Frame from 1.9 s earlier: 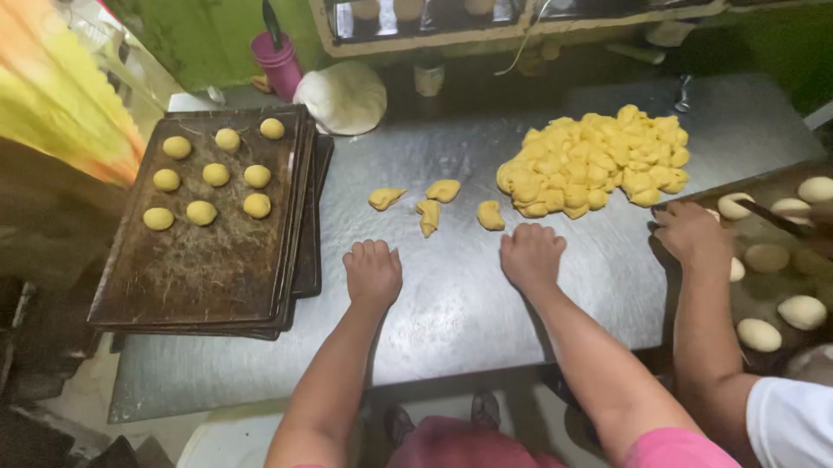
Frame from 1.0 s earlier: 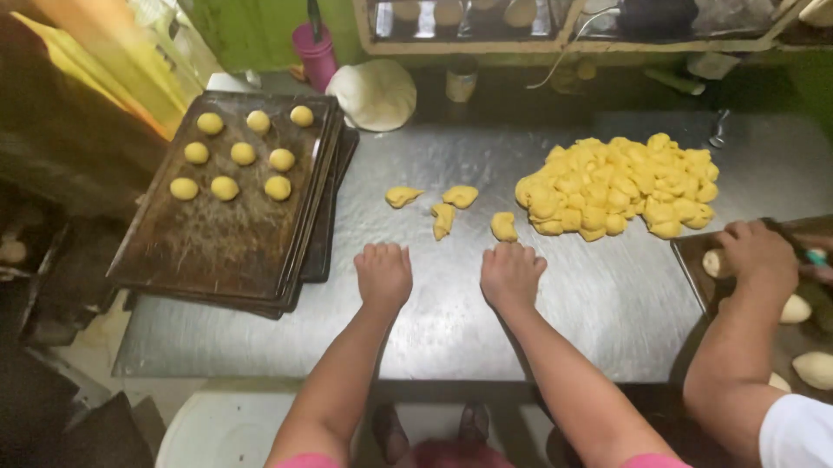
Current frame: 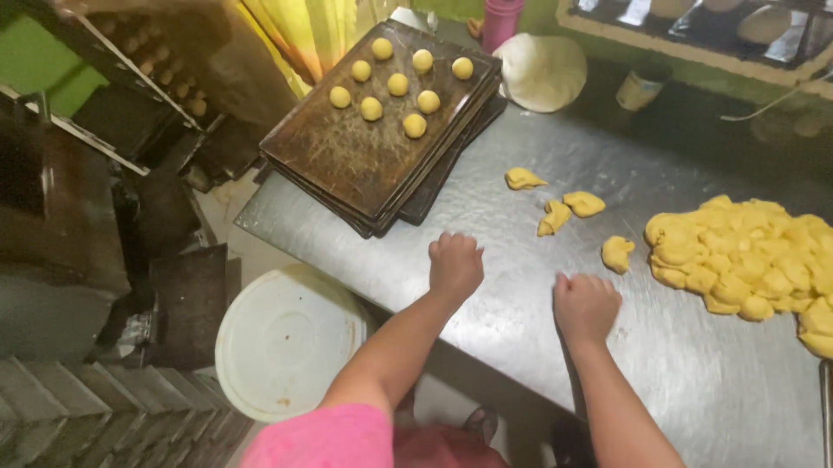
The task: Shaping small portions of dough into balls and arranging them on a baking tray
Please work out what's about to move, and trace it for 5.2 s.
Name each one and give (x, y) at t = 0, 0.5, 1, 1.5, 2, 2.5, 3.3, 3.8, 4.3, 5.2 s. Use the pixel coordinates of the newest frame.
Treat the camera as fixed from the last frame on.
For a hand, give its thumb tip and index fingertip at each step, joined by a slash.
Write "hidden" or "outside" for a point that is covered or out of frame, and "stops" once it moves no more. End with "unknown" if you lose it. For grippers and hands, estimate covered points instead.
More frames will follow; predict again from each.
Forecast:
yellow dough ball: hidden (546, 320) (385, 152) stops
yellow dough portion: (553, 217) (553, 217) (553, 217) (546, 234) hidden hidden hidden hidden hidden hidden
left hand: (479, 253)/(472, 259) (468, 284)/(479, 278) (365, 144)/(358, 124) (529, 190)/(531, 155) (459, 270)/(451, 272) (472, 273)/(458, 275) (481, 300)/(464, 295) (489, 288)/(477, 284) (486, 280)/(477, 275) (483, 260)/(470, 254)
right hand: (562, 276)/(572, 293) (533, 325)/(542, 299) (358, 150)/(384, 136) (539, 228)/(545, 224) (589, 340)/(600, 339) (591, 354)/(598, 362) (574, 326)/(581, 341) (591, 329)/(588, 334) (595, 328)/(596, 333) (626, 303)/(630, 318)

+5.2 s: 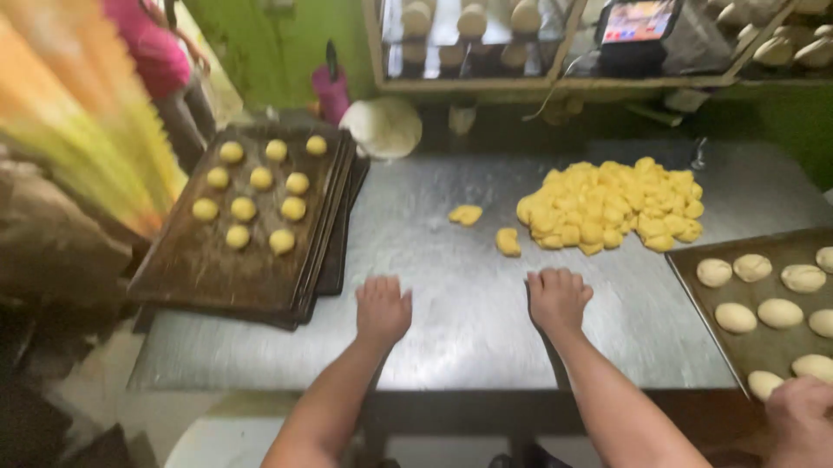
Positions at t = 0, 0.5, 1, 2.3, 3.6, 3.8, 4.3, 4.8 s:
yellow dough portion: hidden hidden hidden hidden (385, 276) (244, 265) (227, 277) (227, 277)
yellow dough portion: hidden hidden hidden hidden (465, 271) (315, 262) (267, 276) (267, 276)
yellow dough portion: (508, 241) (508, 241) (508, 241) (508, 241) (508, 241) (508, 241) (508, 241) (538, 290)
left hand: (410, 295)/(396, 295) (423, 303)/(407, 312) (408, 295)/(398, 310) (405, 278)/(396, 297) (384, 278)/(382, 259) (246, 265)/(236, 251) (212, 255)/(189, 244) (485, 204)/(470, 193)
right hand: (532, 275)/(541, 285) (523, 289)/(535, 308) (527, 284)/(543, 294) (541, 275)/(555, 292) (459, 275)/(455, 254) (306, 273)/(297, 241) (395, 224)/(396, 206) (542, 296)/(538, 285)

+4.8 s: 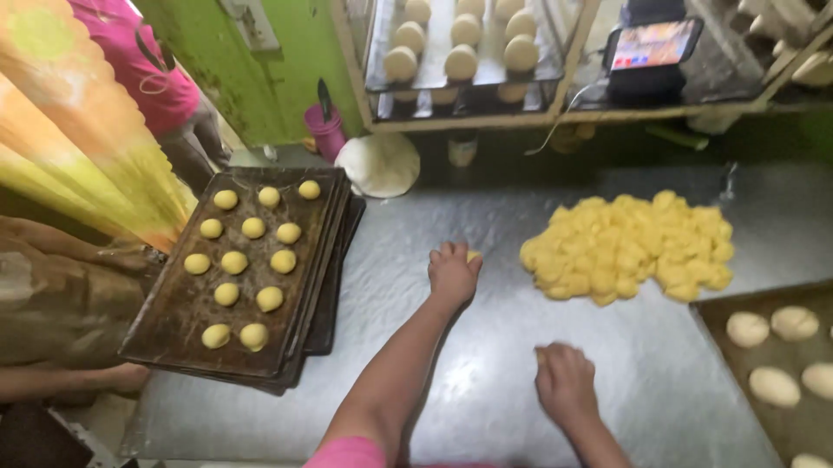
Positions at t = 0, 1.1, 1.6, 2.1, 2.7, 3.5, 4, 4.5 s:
left hand: (479, 257)/(464, 243) (384, 409)/(374, 410) (389, 438)/(375, 438) (397, 413)/(391, 414) (390, 396)/(384, 401) (400, 356)/(387, 361) (403, 339)/(390, 345) (409, 355)/(399, 358)
right hand: (542, 363)/(537, 350) (512, 400)/(519, 408) (530, 411)/(539, 415) (531, 407)/(538, 407) (547, 391)/(550, 398) (512, 344)/(525, 351) (510, 344)/(530, 360) (523, 353)/(536, 369)

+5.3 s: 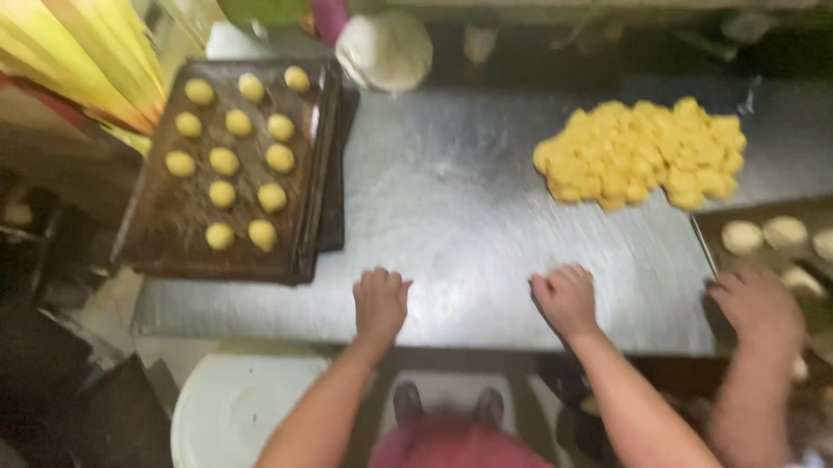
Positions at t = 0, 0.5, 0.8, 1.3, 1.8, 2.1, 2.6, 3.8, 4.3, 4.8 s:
yellow dough portion: hidden hidden hidden hidden hidden hidden (524, 201) (187, 196) stops
left hand: (411, 283)/(397, 290) (397, 271)/(396, 279) (414, 233)/(405, 240) (407, 223)/(405, 214) (402, 212)/(399, 215) (427, 183)/(425, 178) (418, 226)/(425, 214) (369, 283)/(360, 258) (660, 290)/(663, 278) (624, 270)/(613, 259)
right hand: (535, 277)/(549, 294) (541, 279)/(554, 287) (529, 229)/(543, 245) (528, 215)/(540, 231) (517, 221)/(538, 223) (489, 187)/(508, 198) (517, 206)/(525, 194) (509, 243)/(511, 236) (654, 237)/(648, 241) (740, 238)/(721, 238)

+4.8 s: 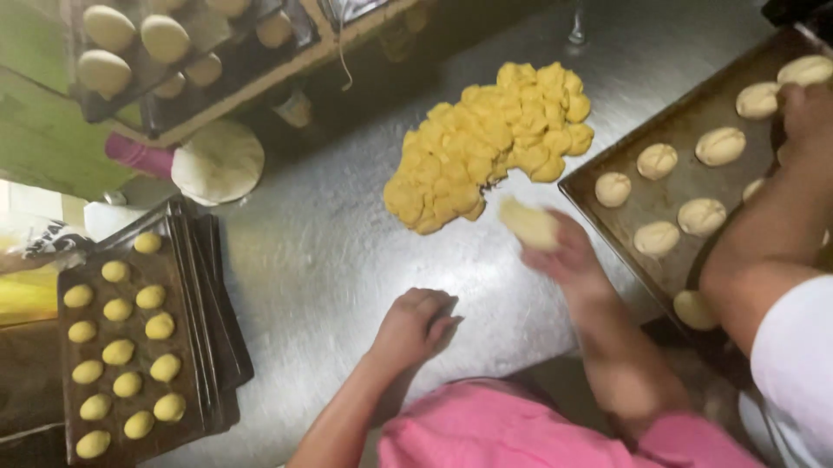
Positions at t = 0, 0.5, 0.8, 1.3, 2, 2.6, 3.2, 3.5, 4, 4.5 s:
yellow dough piece: (527, 224) (460, 283) (367, 342) (285, 394) (306, 392) (298, 377) (307, 378) (294, 378) (292, 374) (299, 365)
yellow dough piece: hidden hidden hidden hidden hidden hidden hidden (421, 194) (399, 185) (343, 270)
left hand: (455, 316)/(454, 300) (495, 288)/(492, 273) (365, 335)/(373, 323) (294, 396)/(282, 375) (313, 398)/(302, 378) (313, 386)/(303, 368) (316, 379)/(302, 362) (304, 386)/(292, 367) (306, 383)/(294, 363) (312, 378)/(300, 356)
right hand: (562, 226)/(546, 233) (490, 259)/(489, 244) (459, 227)/(479, 199) (454, 213)/(468, 194) (424, 218)/(449, 209) unknown

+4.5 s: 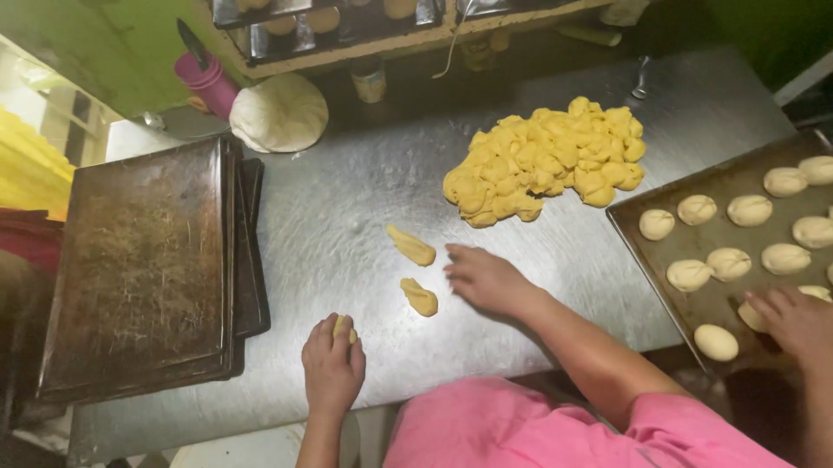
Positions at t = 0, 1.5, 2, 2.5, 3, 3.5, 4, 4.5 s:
yellow dough piece: hidden hidden hidden (619, 129) (408, 212) stops
yellow dough piece: hidden hidden hidden hidden hidden hidden (613, 108) (385, 162)
left hand: (354, 345)/(348, 321) (348, 354)/(335, 330) (357, 343)/(348, 326) (355, 343)/(344, 327) (344, 351)/(333, 329) (353, 341)/(344, 322) (352, 340)/(343, 321) (341, 344)/(331, 323)
right hand: (461, 282)/(455, 268) (416, 310)/(415, 284) (554, 143)/(581, 152) (618, 124)/(632, 112) (426, 242)/(420, 239) (573, 150)/(559, 119) (609, 110)/(612, 100) (420, 253)/(422, 260)

